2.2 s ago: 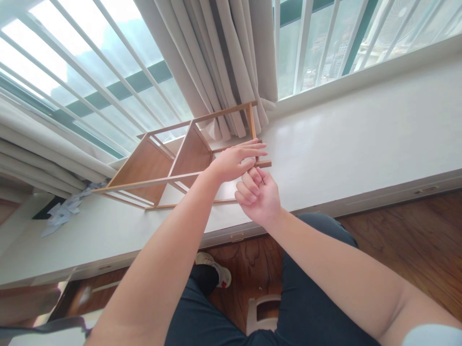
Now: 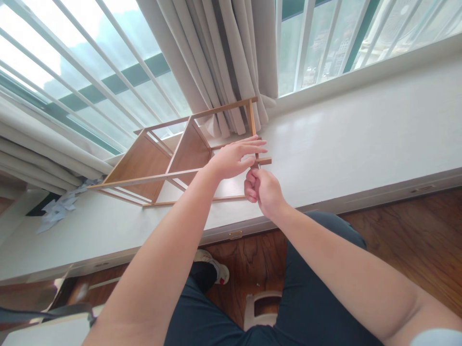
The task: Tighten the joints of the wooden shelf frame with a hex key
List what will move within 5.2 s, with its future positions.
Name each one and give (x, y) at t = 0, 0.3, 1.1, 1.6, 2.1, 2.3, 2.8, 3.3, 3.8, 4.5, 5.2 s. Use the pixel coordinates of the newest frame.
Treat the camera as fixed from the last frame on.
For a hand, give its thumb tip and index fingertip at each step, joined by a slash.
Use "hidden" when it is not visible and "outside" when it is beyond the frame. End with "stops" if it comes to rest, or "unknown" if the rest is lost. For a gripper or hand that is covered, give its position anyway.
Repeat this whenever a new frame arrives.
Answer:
right hand: (252, 173)/(256, 181) (251, 169)/(255, 178) (256, 166)/(258, 181) (250, 175)/(254, 187) (253, 177)/(256, 191) (253, 177)/(256, 190) (254, 177)/(259, 189) (251, 172)/(257, 183) (254, 166)/(257, 183) (250, 172)/(244, 180) (250, 177)/(248, 184)

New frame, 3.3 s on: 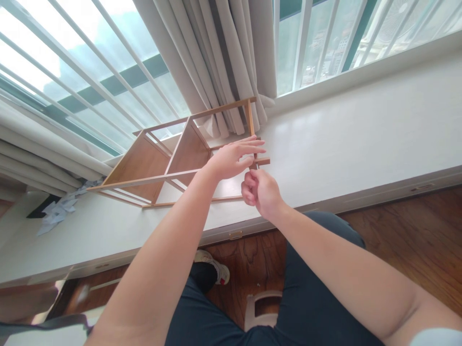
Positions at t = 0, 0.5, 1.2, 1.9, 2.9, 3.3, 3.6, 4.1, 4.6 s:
right hand: (250, 173)/(256, 183) (253, 166)/(256, 184) (249, 172)/(243, 180) (249, 178)/(247, 184) (252, 172)/(259, 182) (253, 172)/(259, 184) (254, 174)/(260, 185) (249, 181)/(253, 190) (250, 179)/(255, 188)

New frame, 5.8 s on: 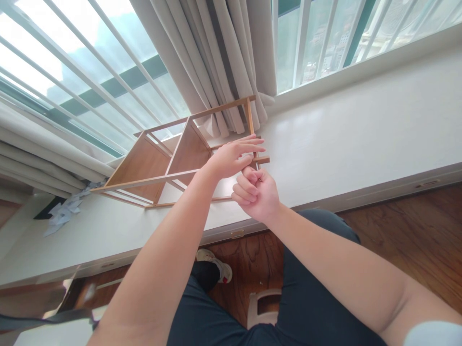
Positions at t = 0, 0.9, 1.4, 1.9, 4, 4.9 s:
left hand: (247, 158)/(266, 154) (246, 159)/(266, 154) (245, 159)/(265, 153) (246, 158)/(265, 154) (243, 320)/(248, 325) (274, 172)/(278, 174)
right hand: (249, 174)/(257, 182) (251, 173)/(257, 184) (247, 179)/(252, 186) (246, 183)/(246, 188) (256, 246)/(254, 249) (272, 178)/(277, 195)

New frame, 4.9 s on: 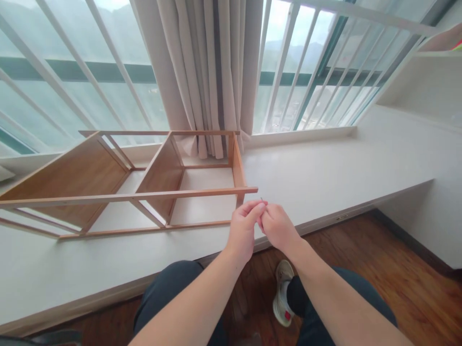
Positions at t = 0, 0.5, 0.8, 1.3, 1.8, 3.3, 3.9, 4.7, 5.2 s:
small silver hex key: hidden (254, 211) (251, 206) (249, 203) stops
left hand: (264, 204)/(265, 206) (253, 194)/(256, 203) (249, 191)/(254, 202) (247, 189)/(254, 199) (248, 190)/(254, 199) (250, 193)/(254, 200) stops
right hand: (257, 209)/(261, 226) (246, 219)/(260, 225) (248, 216)/(257, 218) (245, 213)/(253, 216) (245, 213)/(252, 214) (252, 207)/(248, 216) (248, 212)/(252, 219) (245, 212)/(252, 215) (249, 209)/(251, 214)

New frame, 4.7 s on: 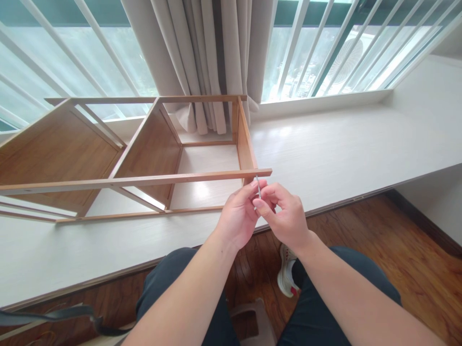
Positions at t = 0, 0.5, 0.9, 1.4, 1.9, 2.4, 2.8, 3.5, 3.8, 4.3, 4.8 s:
right hand: (253, 202)/(262, 205) (260, 199)/(261, 203) (267, 196)/(261, 203) (267, 196)/(260, 202) (268, 196)/(260, 202) (270, 196)/(260, 202) (270, 196)/(261, 202) (269, 197)/(261, 202) (268, 197)/(260, 203) (266, 198)/(261, 205) (264, 198)/(263, 205)

